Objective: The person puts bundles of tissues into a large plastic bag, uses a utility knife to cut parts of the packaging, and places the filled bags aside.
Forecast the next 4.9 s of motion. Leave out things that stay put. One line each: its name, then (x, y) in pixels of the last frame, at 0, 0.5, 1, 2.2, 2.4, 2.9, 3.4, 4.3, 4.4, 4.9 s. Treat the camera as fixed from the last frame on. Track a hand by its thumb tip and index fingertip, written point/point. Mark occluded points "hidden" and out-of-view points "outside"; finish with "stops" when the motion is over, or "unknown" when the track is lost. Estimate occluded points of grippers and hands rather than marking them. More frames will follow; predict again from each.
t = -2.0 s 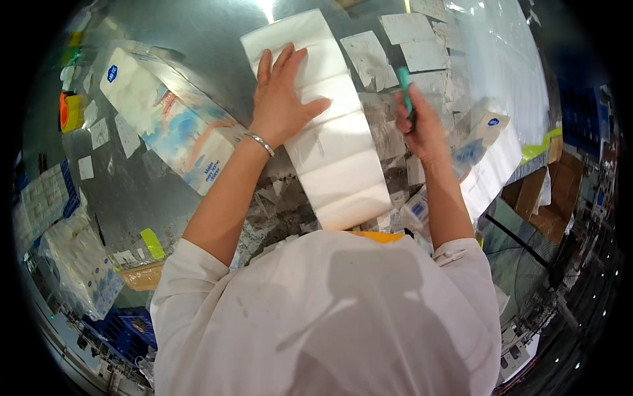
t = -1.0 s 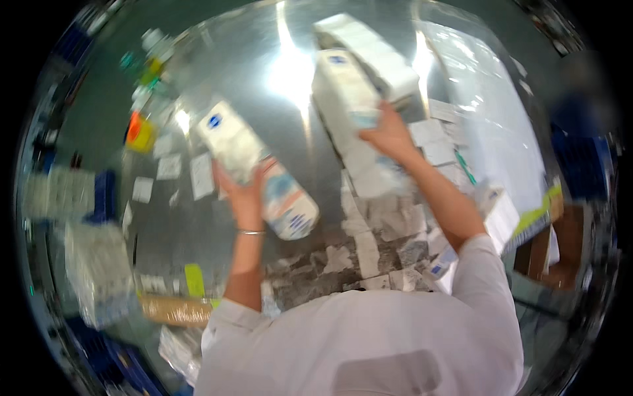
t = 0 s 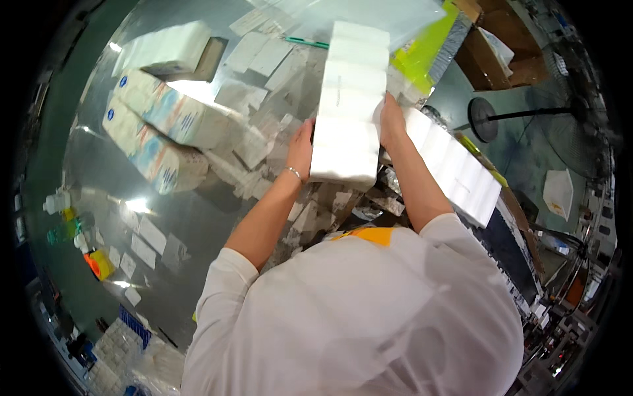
long tissue pack: (351, 104) (247, 163) (108, 224) (117, 181) (117, 181) (126, 166) (134, 123) (147, 131) stops
long tissue pack: (450, 166) (450, 166) (349, 101) (273, 110) (240, 87) (179, 65) (212, 33) hidden hidden hidden
large clear plastic bag: hidden hidden hidden hidden hidden outside outside (89, 235) (108, 325) (176, 318)
left hand: (312, 121)/(319, 122) (239, 209)/(244, 186) (120, 261)/(111, 247) (284, 144)/(288, 135) (214, 151)/(197, 141) (132, 174)/(133, 175) (140, 125)/(140, 128) (206, 191)/(196, 164) (185, 269)/(181, 237) (215, 272)/(213, 263)
right hand: (384, 94)/(372, 95) (310, 178)/(304, 136) (425, 106)/(431, 97) (305, 104)/(295, 69) (256, 95)/(247, 60) (178, 81)/(175, 48) (307, 17)/outside (177, 188)/(173, 192) (189, 252)/(189, 258) (220, 219)/(221, 214)

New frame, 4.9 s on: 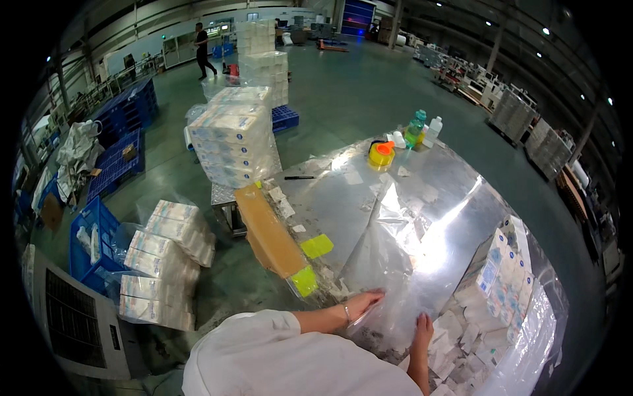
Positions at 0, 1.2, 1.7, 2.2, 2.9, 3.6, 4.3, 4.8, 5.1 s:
large clear plastic bag: (396, 262) (356, 237) (355, 256) (335, 261) (375, 336) (451, 280) (420, 288) (458, 317) (458, 317)
long tissue pack: hidden hidden hidden hidden hidden (474, 383) outside (438, 374) (445, 371)
left hand: (382, 297)/(389, 299) (383, 298)/(388, 297) (368, 291)/(362, 280) (392, 298)/(389, 299) (426, 300)/(426, 299) (316, 110)/(310, 96) (340, 277)/(362, 263) (419, 374)/(420, 367) (425, 371)/(423, 367)
right hand: (417, 317)/(412, 314) (392, 306)/(384, 296) (432, 316)/(429, 312) (393, 305)/(398, 313) (408, 312)/(425, 288) (559, 328)/(573, 316) outside (444, 389)/(441, 388) (449, 382)/(440, 376)

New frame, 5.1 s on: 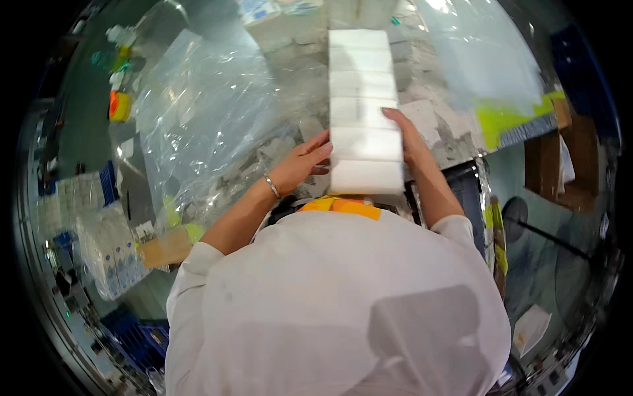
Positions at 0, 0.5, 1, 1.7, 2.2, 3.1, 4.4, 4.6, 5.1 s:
long tissue pack: (261, 10) (261, 10) (261, 10) (261, 10) (261, 10) outside (122, 171) (135, 172) (196, 154)
large clear plastic bag: (203, 124) (195, 130) (141, 175) (89, 183) (88, 153) (184, 122) (111, 222) (111, 222) (159, 166)
long tissue pack: (364, 111) (355, 110) (246, 147) (156, 111) (133, 120) (131, 126) stops
left hand: (332, 147)/(336, 137) (196, 175)/(190, 175) (159, 126)/(156, 118) (186, 168)/(197, 140) (167, 188)/(158, 156) (234, 200)/(235, 191) (121, 158)/(135, 133) (114, 159)/(132, 134) (223, 202)/(207, 178)
right hand: (389, 111)/(378, 111) (405, 115)/(374, 103) (267, 103)/(258, 101) (155, 115)/(169, 99) (151, 121)/(148, 115) (259, 8)/outside (174, 145)/(175, 97) (170, 146)/(171, 100) (276, 94)/(264, 106)

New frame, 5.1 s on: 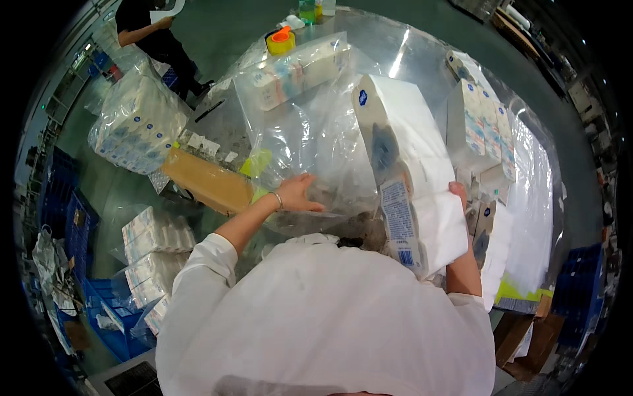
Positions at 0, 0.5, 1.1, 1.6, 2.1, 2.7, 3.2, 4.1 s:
long tissue pack: (410, 173) (404, 206) (337, 109) (311, 62) (311, 67) (314, 68) (322, 73) (308, 60)
large clear plastic bag: (307, 129) (320, 113) (256, 81) (297, 73) (302, 76) (304, 82) (314, 87) (295, 72)
left hand: (323, 207)/(315, 175) (311, 149)/(309, 154) (301, 181)/(328, 166) (216, 90)/(224, 79) (238, 93)/(246, 84) (239, 96)/(249, 84) (243, 91)/(250, 84) (238, 90)/(242, 85)
right hand: (452, 186)/(431, 182) (455, 206)/(435, 210) (360, 101)/(368, 101) (320, 74)/(330, 74) (324, 75)/(343, 73) (328, 76)/(348, 75) (336, 85)/(359, 84) (317, 71)/(342, 72)

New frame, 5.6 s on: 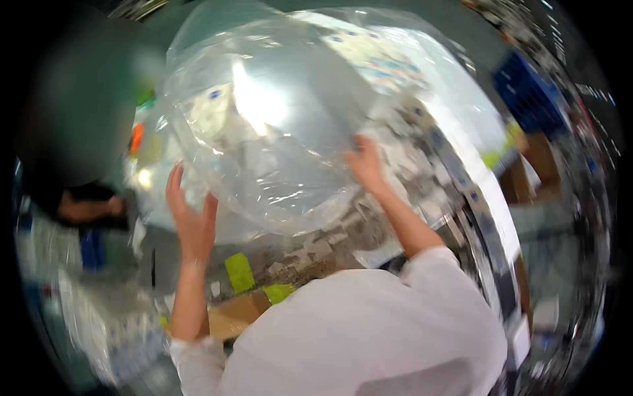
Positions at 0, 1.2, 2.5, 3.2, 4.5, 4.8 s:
long tissue pack: hidden (224, 151) (254, 142) stops
large clear plastic bag: (262, 124) (246, 171) (263, 170) (257, 167) stops
long tissue pack: (206, 114) (186, 157) (233, 116) stops
left hand: (208, 190)/(183, 170) (236, 200)/(200, 216) (223, 198)/(217, 199) (222, 196)/(213, 197) stops
right hand: (347, 154)/(357, 136) (264, 123)/(260, 118) (293, 161)/(303, 165) (289, 159)/(298, 163) (282, 158)/(291, 161) (283, 158)/(291, 161)

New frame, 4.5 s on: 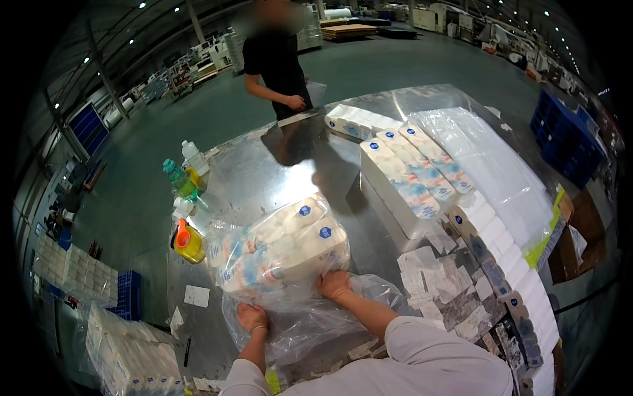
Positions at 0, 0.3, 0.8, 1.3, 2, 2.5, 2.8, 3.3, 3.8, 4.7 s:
long tissue pack: (289, 262) (288, 262) (287, 261) (287, 261) (303, 249) (283, 257) stops
large clear plastic bag: (292, 282) (293, 282) (291, 282) (295, 288) (308, 291) (299, 294) stops
long tissue pack: (487, 243) (487, 243) (487, 243) (487, 243) (487, 243) (477, 240) (466, 251) (465, 252) (358, 199) (371, 176)
long tissue pack: (529, 322) (529, 322) (529, 322) (529, 322) (529, 322) (529, 322) (529, 322) (529, 322) (481, 293) (445, 269)
left hand: (255, 306)/(247, 305) (255, 306)/(246, 305) (254, 306)/(245, 305) (251, 307)/(245, 309) (240, 290)/(227, 281) (432, 279)/(425, 266) (437, 265)/(437, 267) (449, 288)/(432, 262) (359, 226)/(329, 210) (412, 228)/(409, 204)
right hand: (318, 279)/(328, 280) (318, 279)/(328, 280) (318, 279)/(326, 280) (316, 280)/(323, 280) (372, 298)/(369, 286) (503, 237)/(502, 246) (484, 260)/(480, 263) (474, 298)/(471, 278) (521, 268)/(531, 258) (494, 280)/(498, 288)

